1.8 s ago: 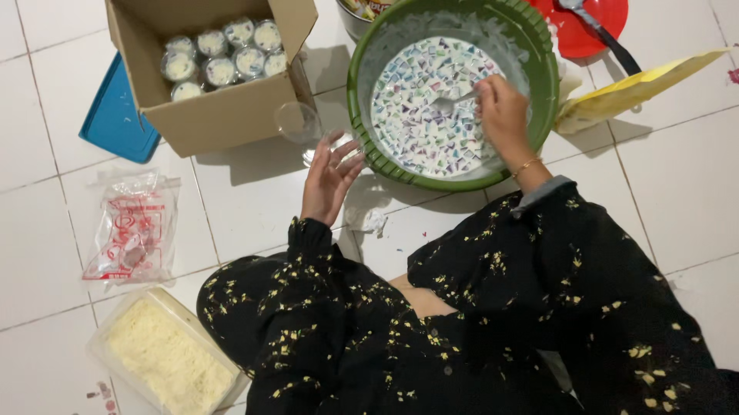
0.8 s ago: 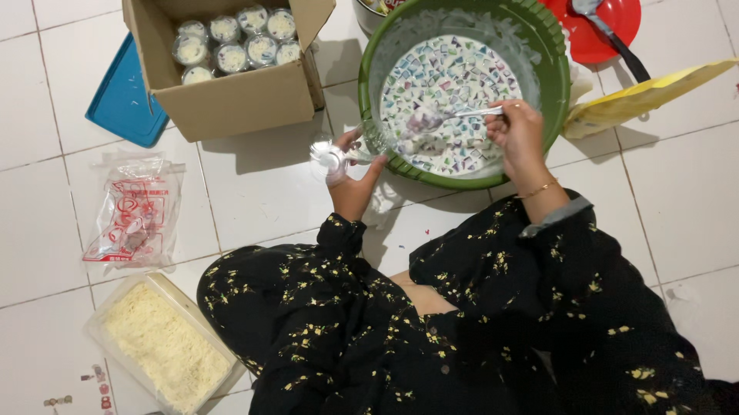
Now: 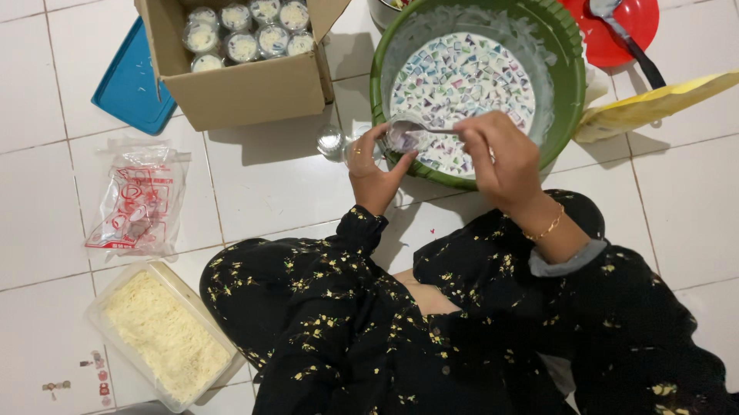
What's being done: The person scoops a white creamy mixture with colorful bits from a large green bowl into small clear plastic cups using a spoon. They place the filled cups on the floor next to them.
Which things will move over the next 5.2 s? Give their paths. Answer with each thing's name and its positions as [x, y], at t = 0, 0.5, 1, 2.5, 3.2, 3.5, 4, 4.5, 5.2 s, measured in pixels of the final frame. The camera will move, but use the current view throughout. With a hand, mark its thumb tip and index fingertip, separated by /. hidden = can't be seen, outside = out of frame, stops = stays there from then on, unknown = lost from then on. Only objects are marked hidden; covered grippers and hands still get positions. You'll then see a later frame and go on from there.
metal spoon: [432, 129] [513, 71] [453, 106] [446, 78] [455, 114] [458, 124] [490, 102] [428, 124] [466, 103]
small clear lidded cup: [401, 137] [394, 138] [387, 127] [392, 129] [391, 135] [393, 135] stops
left hand: [414, 153]/[390, 128] [405, 148]/[380, 127] [402, 142]/[368, 119] [402, 140]/[375, 117] [406, 147]/[374, 118] [407, 148]/[373, 117] [411, 149]/[381, 120] stops
right hand: [470, 131]/[455, 131] [541, 64]/[529, 70] [481, 86]/[471, 90] [470, 64]/[457, 73] [480, 97]/[468, 104] [493, 108]/[481, 111] [549, 86]/[534, 88] [459, 128]/[449, 123] [539, 97]/[514, 105]

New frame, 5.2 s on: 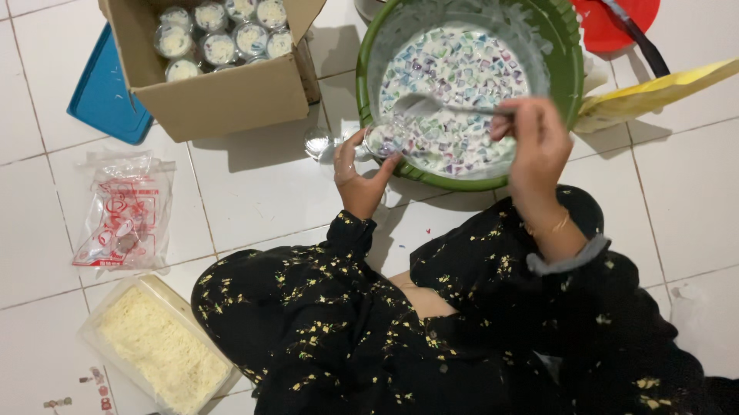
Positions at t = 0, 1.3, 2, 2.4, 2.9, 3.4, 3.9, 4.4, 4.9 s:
metal spoon: [453, 108] [460, 108] [424, 144] [427, 147] [433, 146] [432, 174] [452, 111] [467, 95] [485, 84]
small clear lidded cup: [383, 142] [387, 142] [384, 151] [383, 154] [382, 159] [375, 178] [329, 191] [284, 194] [280, 192]
left hand: [399, 159]/[365, 131] [403, 157]/[370, 130] [403, 164]/[373, 134] [402, 167]/[373, 133] [398, 171]/[373, 138] [387, 190]/[374, 151] [354, 201]/[325, 170] [305, 193]/[281, 184] [323, 182]/[308, 178]
right hand: [529, 102]/[503, 109] [534, 89]/[517, 91] [485, 145]/[468, 144] [495, 155]/[476, 149] [508, 150]/[487, 149] [507, 164]/[487, 161] [524, 109]/[510, 110] [537, 95]/[522, 96] [543, 80]/[531, 80]

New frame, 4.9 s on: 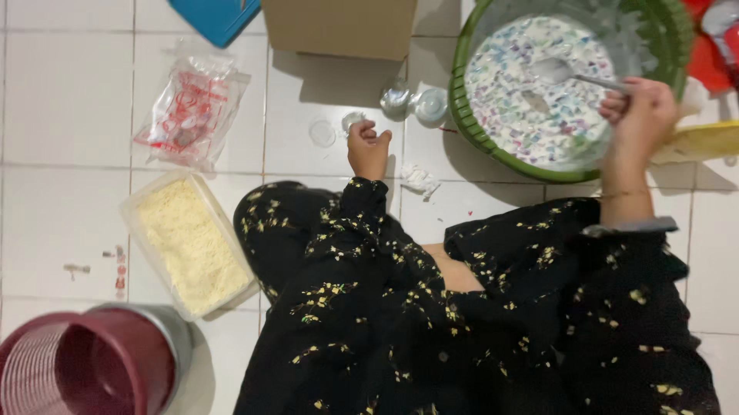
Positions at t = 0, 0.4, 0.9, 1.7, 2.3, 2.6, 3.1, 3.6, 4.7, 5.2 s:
metal spoon: [580, 77] [534, 84] [513, 107] [579, 91] [542, 103] [540, 119] [535, 128] [578, 98] [541, 115] [581, 86]
small clear lidded cup: hidden hidden [406, 127] [447, 104] [486, 108] [492, 110] [491, 115] [484, 108] [473, 104] [482, 107]
stack of clear plastic cups: [396, 100] [396, 100] [405, 130] stops
left hand: [389, 132]/[374, 125] [411, 119]/[400, 82] [416, 140]/[398, 117] [457, 107]/[444, 87] [499, 127]/[480, 89] [499, 131]/[486, 89] [496, 136]/[487, 93] [493, 132]/[477, 89] [481, 121]/[463, 88] [488, 127]/[474, 93]
right hand: [641, 87]/[629, 84] [565, 78]/[553, 80] [552, 101]/[539, 102] [647, 95]/[628, 92] [595, 109]/[576, 110] [564, 150]/[557, 139] [571, 165]/[563, 155] [630, 94]/[615, 95] [596, 115]/[580, 113] [659, 82]/[643, 79]

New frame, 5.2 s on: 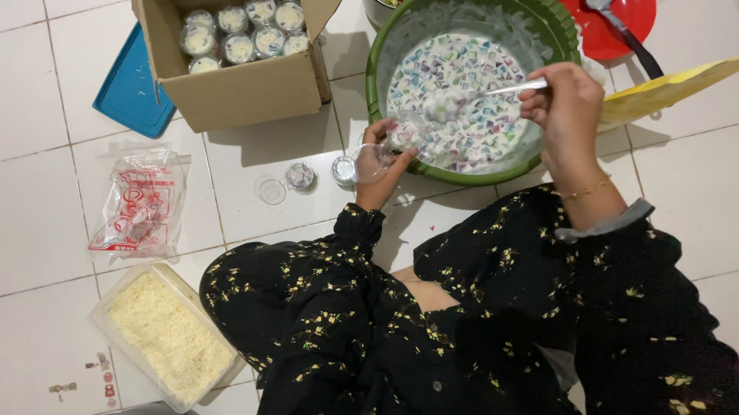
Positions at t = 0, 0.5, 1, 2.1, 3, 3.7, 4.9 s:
metal spoon: [485, 93] [421, 131] [430, 128] [453, 112] [426, 126] [420, 145] [452, 119]
small clear lidded cup: [404, 134] [398, 135] [398, 135] [397, 132] [397, 136] [391, 148] [380, 134]
left hand: [415, 151]/[394, 122] [411, 150]/[387, 120] [410, 151]/[385, 121] [410, 151]/[382, 123] [411, 151]/[386, 120] [400, 168]/[380, 128] [396, 152]/[365, 125]
right hand: [550, 74]/[534, 76] [456, 136]/[445, 131] [482, 139]/[465, 137] [492, 102]/[480, 102] [474, 127]/[460, 125] [476, 150]/[459, 147] [499, 105]/[486, 107]

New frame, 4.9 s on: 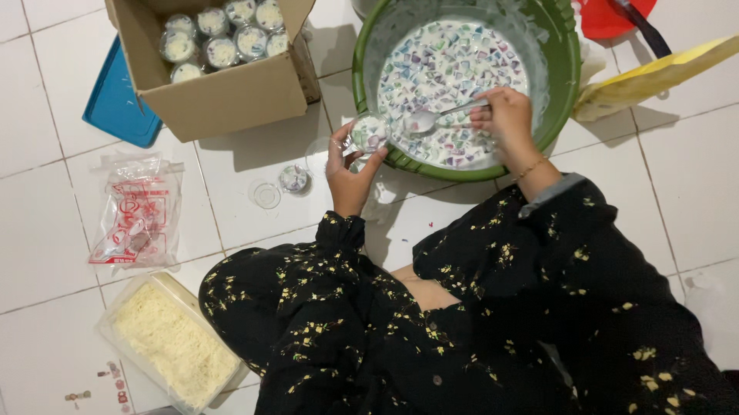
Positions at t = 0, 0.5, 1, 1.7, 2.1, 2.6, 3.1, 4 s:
metal spoon: [446, 112] [466, 103] [426, 126] [470, 120] [432, 139] [422, 139] [453, 100] [451, 105]
small clear lidded cup: [369, 134] [376, 137] [382, 145] [384, 137] [392, 145] [383, 152] [225, 184] [251, 181]
left hand: [387, 151]/[353, 126] [390, 156]/[357, 125] [395, 162]/[369, 132] [398, 160]/[368, 127] [405, 167]/[379, 131] [389, 175]/[368, 137] [234, 208]/[205, 177] [234, 209]/[214, 184]
right hand: [493, 96]/[480, 98] [531, 87]/[515, 89] [483, 90]/[468, 103] [497, 107]/[491, 114] [493, 125]/[477, 130] [499, 120]/[483, 124] [519, 90]/[507, 95] [503, 100]/[495, 99]

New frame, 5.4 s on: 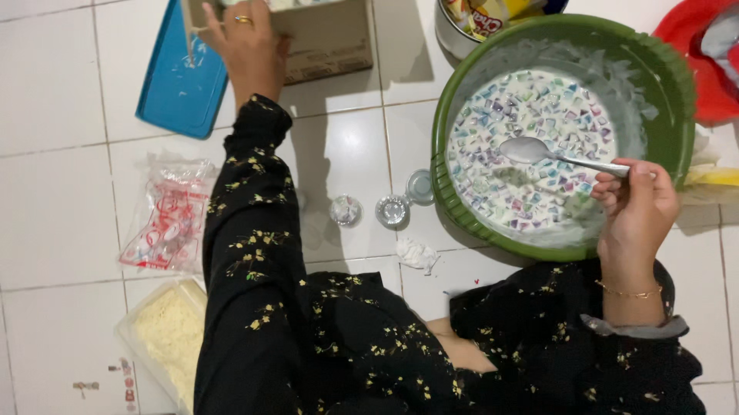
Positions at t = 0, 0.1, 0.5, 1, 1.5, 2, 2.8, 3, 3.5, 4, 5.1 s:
metal spoon: [560, 158] [570, 157] [533, 154] [509, 167] [531, 178] [542, 181] [567, 199] [598, 198] [561, 222] [534, 260] [511, 193]
small clear lidded cup: hidden hidden hidden [396, 208] [398, 230] [446, 237] [431, 274] [463, 241] [481, 225] [478, 228] [464, 212]
stack of clear plastic cups: [393, 211] [393, 211] [393, 211] [393, 211] [400, 234] [400, 239] [402, 248] stops
open cardboard box of filled cups: [277, 14] [279, 14] [288, 54] stops
left hand: [288, 41]/outside [293, 30]/outside [398, 177]/[400, 152] [401, 222]/[387, 201] [418, 243]/[386, 222] [443, 231]/[447, 201] [445, 284]/[435, 248] [475, 261]/[457, 212] [498, 248]/[480, 205] [498, 251]/[474, 202] [478, 234]/[449, 190]
right hand: [637, 163]/[623, 165] [643, 162]/[625, 166] [568, 151]/[557, 152] [555, 160]/[539, 159] [573, 175]/[556, 173] [604, 185]/[586, 182] [639, 202]/[619, 198] [682, 202]/[664, 201] [648, 203]/[620, 214] [593, 299]/[576, 284] [550, 180]/[535, 181]

